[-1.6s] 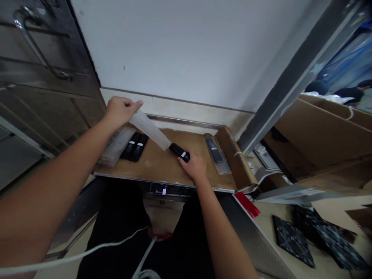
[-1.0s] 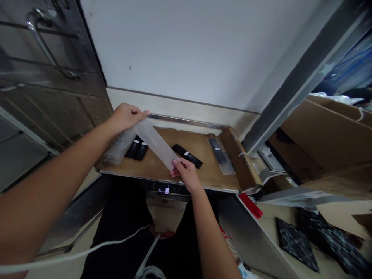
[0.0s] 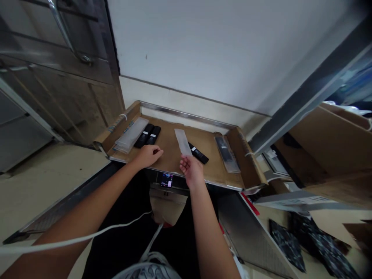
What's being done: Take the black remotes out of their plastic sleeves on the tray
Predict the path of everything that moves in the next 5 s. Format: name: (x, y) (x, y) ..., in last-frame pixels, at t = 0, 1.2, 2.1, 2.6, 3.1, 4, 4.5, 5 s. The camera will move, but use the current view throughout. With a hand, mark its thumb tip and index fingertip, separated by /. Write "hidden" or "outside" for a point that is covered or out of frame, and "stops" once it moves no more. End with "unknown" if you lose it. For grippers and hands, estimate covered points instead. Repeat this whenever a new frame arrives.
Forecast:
translucent plastic sleeve: (184, 145) (133, 134) stops
black remote with white label: (197, 153) (197, 153) (192, 147) (193, 146) (195, 146) (195, 141) (174, 140) (161, 135)
left hand: (163, 151)/(160, 156) (163, 154)/(160, 157) (143, 142)/(135, 136) (153, 131)/(146, 119) (146, 136)/(143, 130) (166, 150)/(160, 158) (172, 160)/(165, 167) (171, 162)/(165, 168)
right hand: (186, 155)/(186, 156) (162, 128)/(162, 130) (191, 150)/(196, 148) (192, 150)/(197, 148) (192, 150)/(197, 148) (191, 149)/(194, 145) (168, 142)/(171, 143) (161, 137)/(162, 140)

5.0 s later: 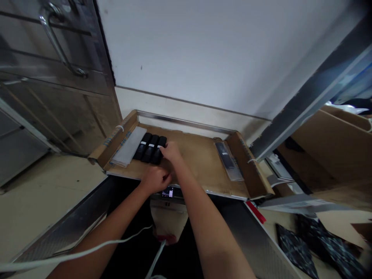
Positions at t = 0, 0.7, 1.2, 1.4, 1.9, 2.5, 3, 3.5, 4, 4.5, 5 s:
translucent plastic sleeve: (228, 160) (225, 155) (206, 159) (196, 162) (199, 162) (201, 150) (201, 100) (140, 135) (134, 142) (130, 143) (132, 144)
black remote with white label: (225, 156) (223, 151) (204, 153) (194, 154) (196, 155) (198, 151) stops
left hand: (171, 175)/(165, 181) (172, 174)/(164, 181) (174, 171)/(165, 179) (179, 141)/(176, 148) (189, 135)/(187, 141) (202, 122)/(201, 128) (175, 57)/(180, 63) (150, 101)/(151, 106) (144, 121)/(144, 113) (150, 143)/(155, 135) (149, 140)/(147, 132)
right hand: (159, 147)/(161, 150) (219, 157)/(228, 153) (200, 156)/(201, 154) (191, 161)/(193, 157) (192, 161)/(193, 157) (189, 162)/(194, 158) (194, 160)/(197, 156) (192, 159)/(196, 152) stops

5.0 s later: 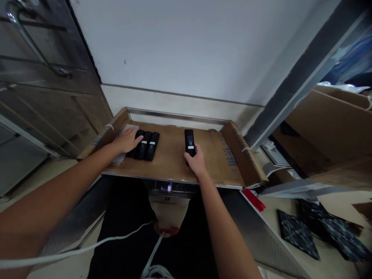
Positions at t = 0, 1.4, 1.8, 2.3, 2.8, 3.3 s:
black remote with white label: (190, 144) (190, 143) (189, 144) (184, 145) (176, 147) (175, 148)
left hand: (141, 137)/(139, 129) (159, 122)/(163, 123) (182, 156)/(180, 161) (180, 153)/(176, 160) (177, 150)/(174, 157) (177, 150)/(174, 157)
right hand: (186, 153)/(190, 144) (185, 151)/(190, 144) (185, 150)/(190, 142) (181, 153)/(187, 141) (174, 155)/(177, 145) (191, 146)/(194, 155)

